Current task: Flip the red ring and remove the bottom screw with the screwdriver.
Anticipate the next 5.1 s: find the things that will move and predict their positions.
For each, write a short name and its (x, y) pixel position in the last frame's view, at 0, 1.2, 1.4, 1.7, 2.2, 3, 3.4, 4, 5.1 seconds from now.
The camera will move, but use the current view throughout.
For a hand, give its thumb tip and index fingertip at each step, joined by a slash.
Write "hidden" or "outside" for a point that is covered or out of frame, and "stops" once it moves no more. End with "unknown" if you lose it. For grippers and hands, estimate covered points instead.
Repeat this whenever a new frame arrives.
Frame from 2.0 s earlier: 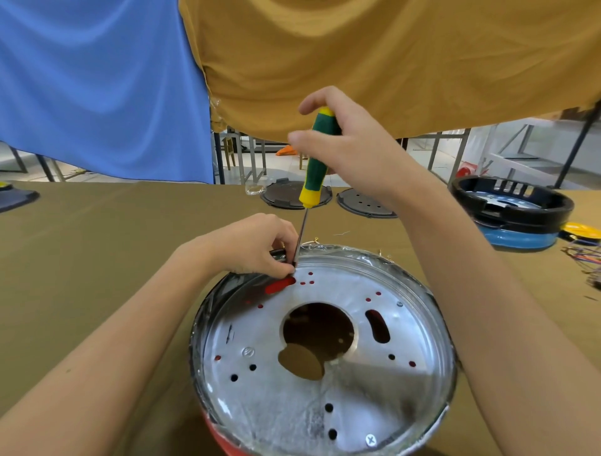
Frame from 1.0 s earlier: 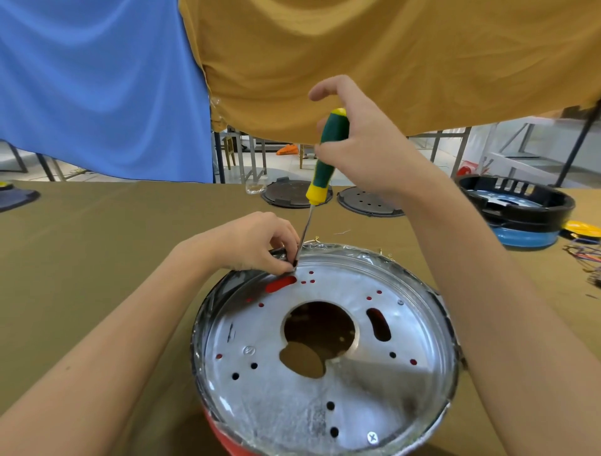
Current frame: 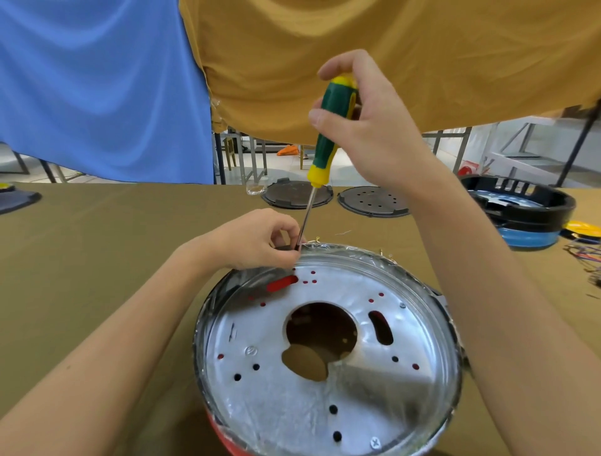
green and yellow screwdriver: (321, 164) (355, 187) (358, 185) (350, 185) (340, 179) (335, 179) (329, 185) (326, 186) (315, 188)
round perforated metal base: (327, 351) (318, 352) (278, 352) (273, 355) (263, 347) (317, 332) (317, 334) (319, 337) (325, 349)
red plastic ring: (226, 442) (207, 434) (236, 436) (278, 438) (346, 443) (333, 441) (334, 443) (338, 445) hidden
small metal screw: (403, 306) (403, 306) (403, 306) (403, 306) (403, 306) (403, 306) (403, 306) (304, 264) (307, 272)
left hand: (300, 254)/(296, 252) (297, 268)/(294, 267) (240, 283)/(254, 267) (282, 265)/(276, 261) (248, 256)/(259, 239) (248, 279)/(266, 267) (274, 263)/(280, 238) (273, 265)/(278, 236) (307, 271)/(310, 260)
right hand: (312, 109)/(318, 78) (335, 118)/(340, 103) (337, 119)/(342, 102) (333, 120)/(338, 108) (326, 112)/(335, 98) (324, 117)/(334, 104) (317, 130)/(328, 116) (314, 132)/(325, 115) (287, 136)/(301, 115)

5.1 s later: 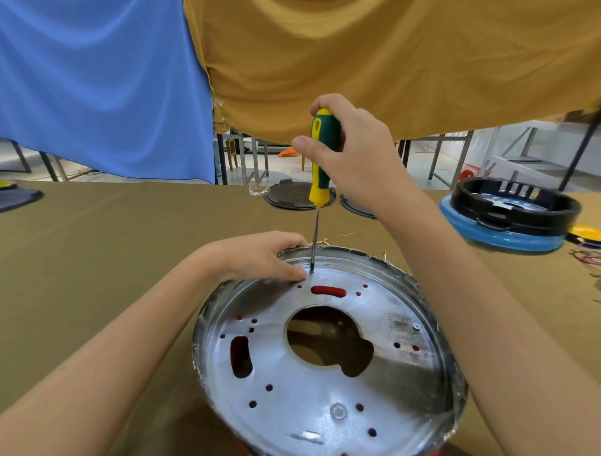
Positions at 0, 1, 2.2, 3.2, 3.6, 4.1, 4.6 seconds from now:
green and yellow screwdriver: (320, 188) (326, 188) (327, 188) (334, 187) (329, 188) stops
left hand: (310, 272)/(314, 261) (312, 274)/(315, 260) (313, 274)/(318, 249) (311, 270)/(314, 265) stops
right hand: (293, 136)/(307, 115) (307, 131)/(318, 106) (306, 126)/(323, 119) (319, 115)/(328, 116) (318, 113)/(323, 112) (312, 116)/(316, 110) (331, 117)/(322, 98)

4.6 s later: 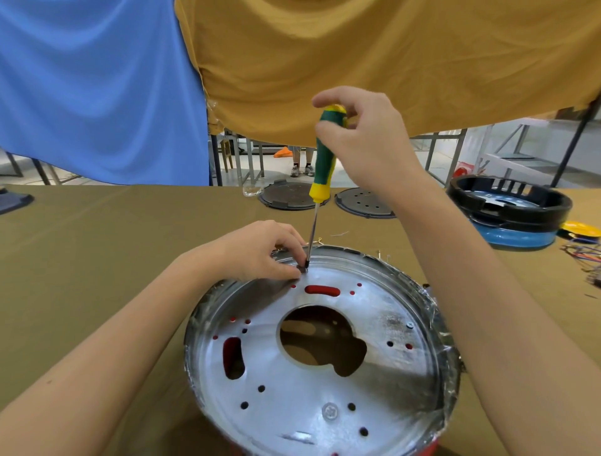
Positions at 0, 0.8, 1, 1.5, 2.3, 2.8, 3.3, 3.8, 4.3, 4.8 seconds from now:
green and yellow screwdriver: (320, 186) (320, 185) (319, 186) (318, 187) (322, 186) (325, 168) (343, 164) (341, 179) (346, 182) (350, 178)
round perforated metal base: (321, 352) (320, 351) (320, 351) (320, 351) (321, 349) (326, 350) (326, 350) (326, 350) (300, 350) (288, 303)
red plastic ring: (427, 449) (427, 449) (427, 449) (427, 449) (427, 449) (427, 449) (427, 449) (425, 438) (424, 428) (289, 399)
small metal screw: (305, 272) (306, 270) (306, 270) (306, 269) (305, 266) (304, 251) (214, 269) hidden hidden hidden
left hand: (304, 271)/(308, 269) (305, 266)/(315, 258) (304, 267)/(315, 263) (305, 266)/(311, 263) (307, 267)/(304, 265) (310, 257)/(305, 256) (216, 271)/(208, 269) (253, 237)/(252, 250) (267, 269)/(267, 255) (214, 259)/(233, 254)
right hand: (321, 116)/(312, 97) (314, 116)/(307, 98) (326, 112)/(314, 102) (309, 111)/(309, 97) (316, 119)/(304, 103) (315, 108)/(321, 81) (341, 93)/(348, 71) (326, 112)/(334, 89) (328, 114)/(335, 89) (334, 109)/(341, 88)

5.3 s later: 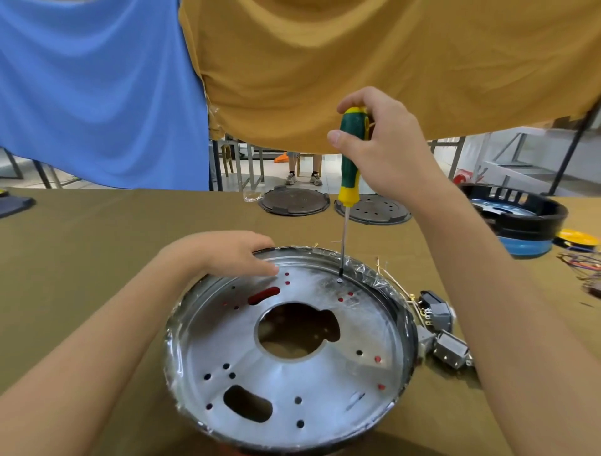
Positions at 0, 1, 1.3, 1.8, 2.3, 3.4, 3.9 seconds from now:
green and yellow screwdriver: (349, 189) (337, 191) stops
round perforated metal base: (291, 345) (314, 339) (316, 340) stops
red plastic ring: (299, 421) (316, 447) (372, 443) stops
small metal screw: (340, 280) (322, 268) stops
left hand: (282, 266)/(270, 259) (293, 268)/(284, 264) (292, 268)/(282, 265) (291, 271)/(278, 267) (292, 271)/(282, 258) (293, 271)/(282, 257) (295, 272)/(279, 267)
right hand: (330, 127)/(337, 106) (328, 138)/(335, 120) (326, 138)/(327, 122) (321, 143)/(325, 124) (316, 150)/(335, 121) (323, 136)/(335, 112) (322, 138)/(329, 109)

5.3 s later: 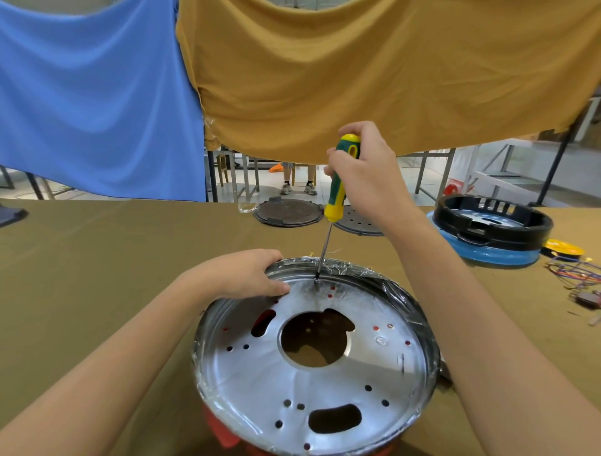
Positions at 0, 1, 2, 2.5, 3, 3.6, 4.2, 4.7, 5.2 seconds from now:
green and yellow screwdriver: (335, 206) (333, 203) (338, 203) (336, 203) (335, 201) (338, 202) (338, 194) (338, 197) (334, 209)
left hand: (293, 287)/(284, 277) (293, 286)/(293, 268) (307, 288)/(319, 267) (309, 291)/(320, 271) (311, 279)/(315, 276) (320, 278)/(312, 278) (317, 270)/(312, 273) (227, 269)/(226, 278) (198, 263)/(205, 283)
right hand: (335, 150)/(337, 133) (316, 147)/(322, 134) (337, 141)/(326, 136) (321, 141)/(327, 132) (325, 142)/(322, 128) (324, 140)/(323, 127) (338, 138)/(333, 114) (337, 130)/(337, 110) (350, 136)/(351, 120)

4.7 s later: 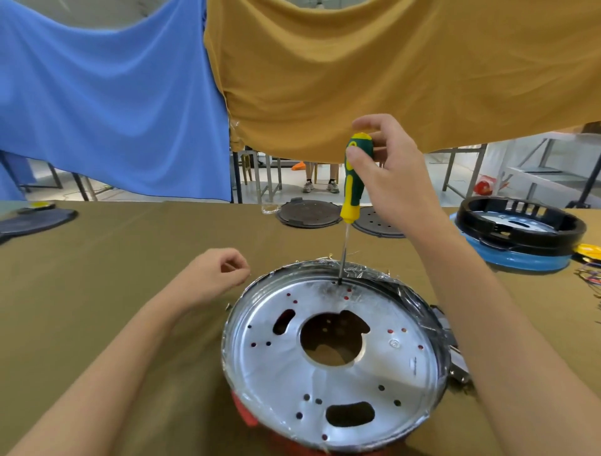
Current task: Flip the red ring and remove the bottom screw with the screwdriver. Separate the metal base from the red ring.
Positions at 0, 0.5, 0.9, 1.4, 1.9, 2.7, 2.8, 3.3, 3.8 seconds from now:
green and yellow screwdriver: (351, 207) (347, 218) (403, 242) (439, 268) (422, 320) (432, 335) stops
round perforated metal base: (335, 353) (335, 353) (321, 340) (245, 275) (204, 272) (201, 290) (206, 289) (194, 298) (191, 307)
red plastic ring: (300, 448) (300, 448) (300, 448) (300, 448) (300, 448) (323, 364) (324, 357) (330, 319) (335, 304)
left hand: (250, 270)/(249, 277) (225, 264)/(230, 282) (245, 290)/(221, 304) (175, 276)/(169, 289) (143, 290)/(139, 314) (159, 312)/(132, 321) (167, 312)/(136, 285) (227, 331)/(220, 336) (296, 344)/(302, 295)
right hand: (351, 143)/(352, 124) (364, 149)/(364, 133) (448, 190)/(458, 184) (494, 260)/(488, 269) (421, 316)/(435, 322) (352, 440)/(394, 415) (358, 422)/(398, 401) (348, 371)/(374, 372) (340, 358)/(344, 328)

